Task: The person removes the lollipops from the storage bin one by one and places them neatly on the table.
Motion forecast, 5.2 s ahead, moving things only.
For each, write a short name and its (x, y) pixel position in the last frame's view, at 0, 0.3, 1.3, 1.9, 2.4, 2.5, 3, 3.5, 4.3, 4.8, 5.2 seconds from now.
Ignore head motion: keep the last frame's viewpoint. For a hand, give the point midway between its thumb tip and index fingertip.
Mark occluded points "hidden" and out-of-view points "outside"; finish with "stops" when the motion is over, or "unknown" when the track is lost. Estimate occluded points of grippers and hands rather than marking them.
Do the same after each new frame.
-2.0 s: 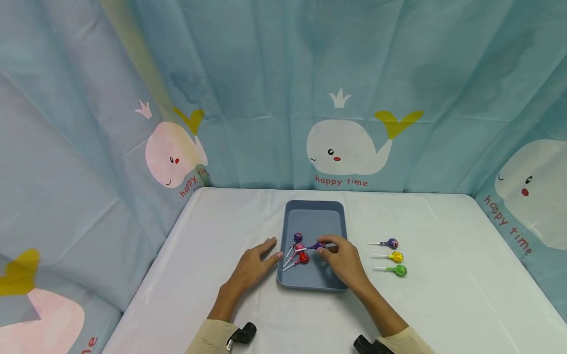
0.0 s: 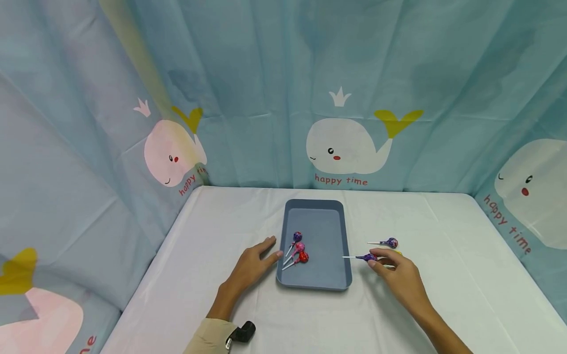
purple lollipop: (366, 257) (373, 260) (392, 274) (398, 281) stops
right hand: (365, 257) (373, 261) (394, 277) (402, 283) (401, 284) (401, 284) (401, 279) (390, 267) (350, 262) (327, 259) (315, 255)

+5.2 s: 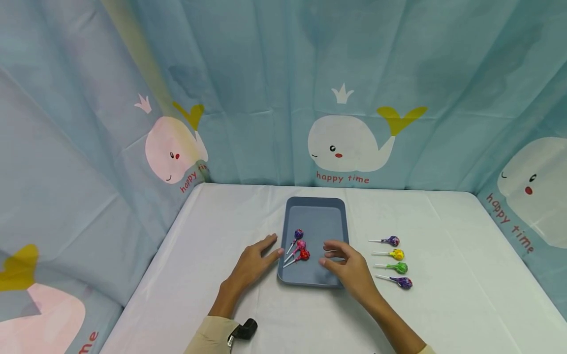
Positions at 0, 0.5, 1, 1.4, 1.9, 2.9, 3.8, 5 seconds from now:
red lollipop: (301, 257) (301, 257) (301, 257) (300, 257) (301, 256) (311, 251) (338, 242) (384, 241)
right hand: (316, 253) (307, 253) (301, 252) (299, 255) (297, 256) (308, 249) (336, 242) (383, 242)

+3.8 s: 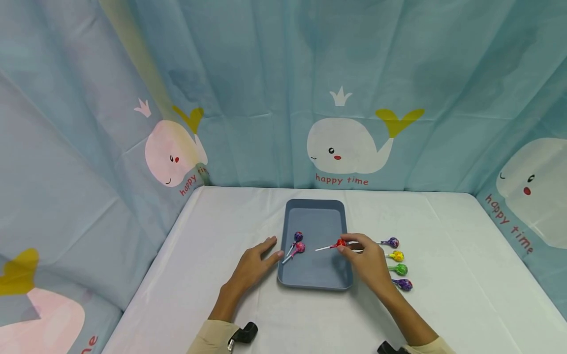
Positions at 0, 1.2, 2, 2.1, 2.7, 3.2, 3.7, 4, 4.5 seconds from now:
red lollipop: (338, 244) (384, 242) (412, 245) (414, 245) (424, 247) stops
right hand: (336, 244) (383, 244) (412, 246) (415, 246) (428, 250) (431, 250) (433, 248) (431, 244) (413, 238)

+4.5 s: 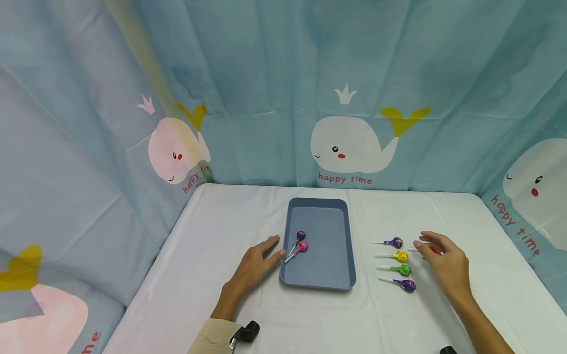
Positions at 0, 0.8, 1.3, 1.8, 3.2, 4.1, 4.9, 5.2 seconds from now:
right hand: (417, 239) (381, 239) (355, 241) (337, 242) (302, 244) (297, 245) (297, 245) (302, 246)

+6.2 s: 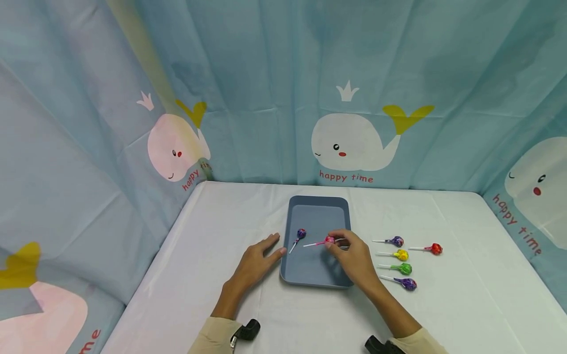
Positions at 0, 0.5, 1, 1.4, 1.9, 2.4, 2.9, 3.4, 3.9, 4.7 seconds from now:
pink lollipop: (325, 242) (344, 241) (361, 243) (376, 245) (395, 250) (412, 252) (426, 254) (437, 259) (439, 263) (439, 264)
right hand: (322, 242) (340, 240) (358, 242) (374, 244) (392, 248) (410, 251) (425, 253) (439, 257) (442, 264) (445, 260)

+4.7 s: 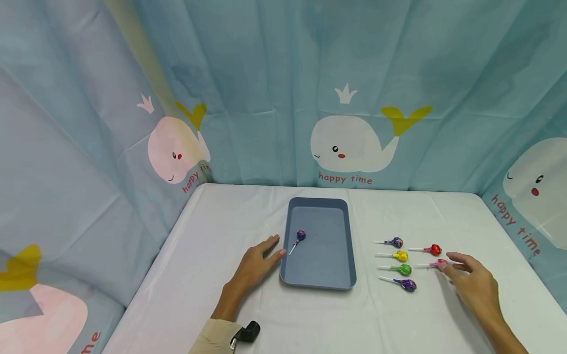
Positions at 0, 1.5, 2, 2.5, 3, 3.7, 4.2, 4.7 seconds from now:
right hand: (444, 261) (367, 239) (346, 241) (325, 240) (310, 237) (300, 235) (294, 234) (294, 236)

